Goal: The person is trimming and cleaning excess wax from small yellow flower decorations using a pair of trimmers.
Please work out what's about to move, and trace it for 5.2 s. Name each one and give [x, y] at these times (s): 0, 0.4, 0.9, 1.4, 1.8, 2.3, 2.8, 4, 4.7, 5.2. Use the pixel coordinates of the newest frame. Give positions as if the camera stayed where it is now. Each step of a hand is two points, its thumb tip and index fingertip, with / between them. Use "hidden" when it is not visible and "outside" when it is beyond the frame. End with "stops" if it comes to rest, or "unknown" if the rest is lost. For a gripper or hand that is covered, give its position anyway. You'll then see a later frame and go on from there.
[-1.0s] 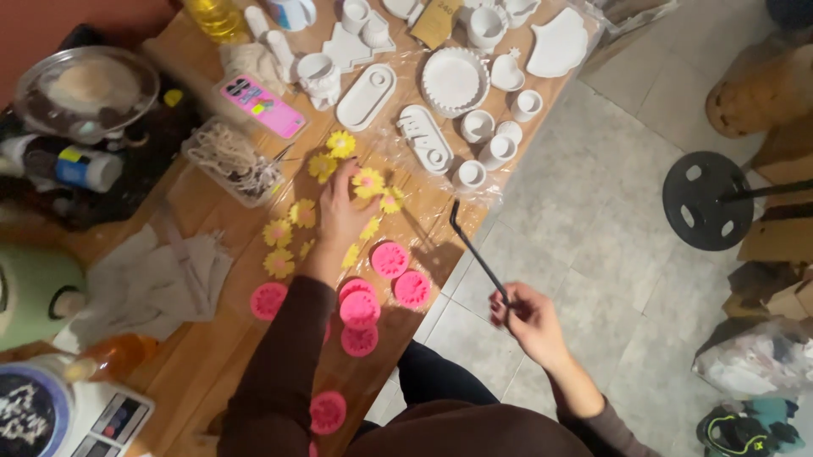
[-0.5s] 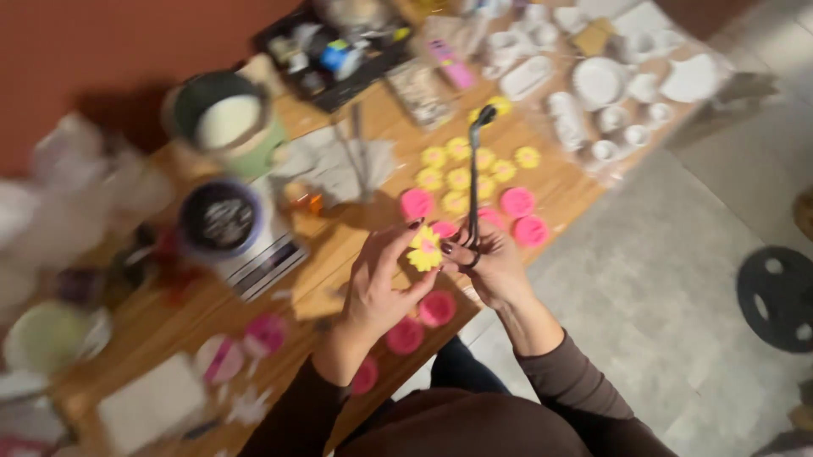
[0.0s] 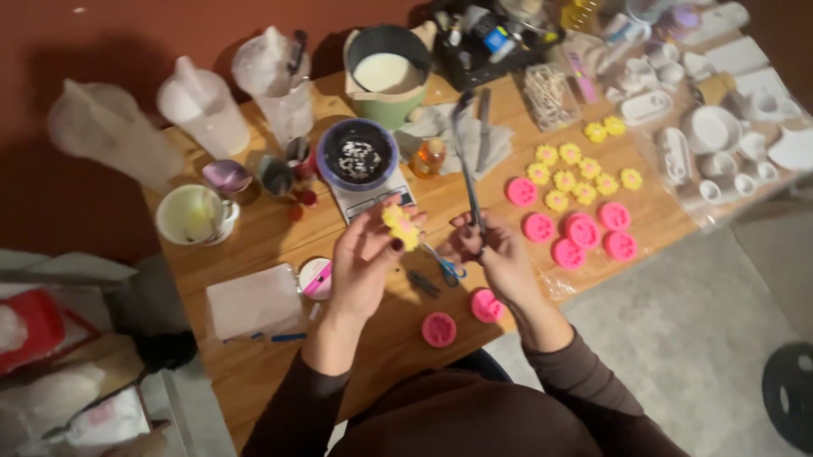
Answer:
black wick trimmer: [467, 184] [443, 215] [424, 165] [418, 156] [417, 157] [416, 158] [419, 155] [426, 151] [400, 169] [396, 189]
yellow wax flower: [400, 226] [355, 156] [358, 132] [354, 130] [352, 126] [351, 124] [353, 125] [348, 124] [321, 134] [286, 234]
left hand: [405, 241]/[397, 199] [351, 158]/[350, 138] [359, 132]/[353, 120] [351, 127]/[350, 122] [350, 122]/[350, 117] [349, 121]/[350, 116] [348, 120]/[351, 117] [347, 122]/[350, 117] [294, 124]/[332, 121] [264, 229]/[298, 207]
right hand: [466, 237]/[459, 227] [477, 238]/[463, 236] [455, 178]/[447, 187] [452, 163]/[444, 178] [451, 168]/[449, 177] [449, 167]/[449, 177] [452, 162]/[448, 175] [449, 160]/[450, 172] [423, 174]/[416, 190] [398, 218]/[419, 190]

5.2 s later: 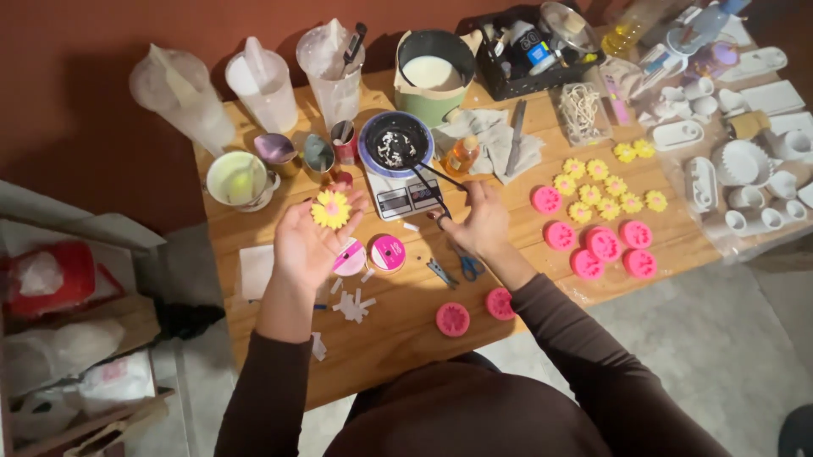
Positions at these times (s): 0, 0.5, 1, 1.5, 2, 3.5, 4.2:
black wick trimmer: [438, 185] [516, 248] [718, 325] [754, 328] [724, 299] [742, 318] [739, 292]
yellow wax flower: [332, 209] [379, 254] [585, 240] [651, 203] stops
yellow wax flower: [597, 169] [597, 169] [597, 169] [597, 169] [597, 169] [607, 191] [654, 212]
left hand: [311, 201]/[345, 186] [367, 236]/[383, 234] [585, 253]/[587, 223] [646, 214]/[652, 191] [590, 207]/[592, 181] [605, 203]/[614, 181] [670, 226]/[673, 198]
right hand: [436, 214]/[460, 190] [508, 290]/[545, 274] [696, 355]/[727, 355] [740, 352]/[765, 354] [717, 331]/[739, 325] [730, 347]/[751, 345] [728, 324]/[731, 321]

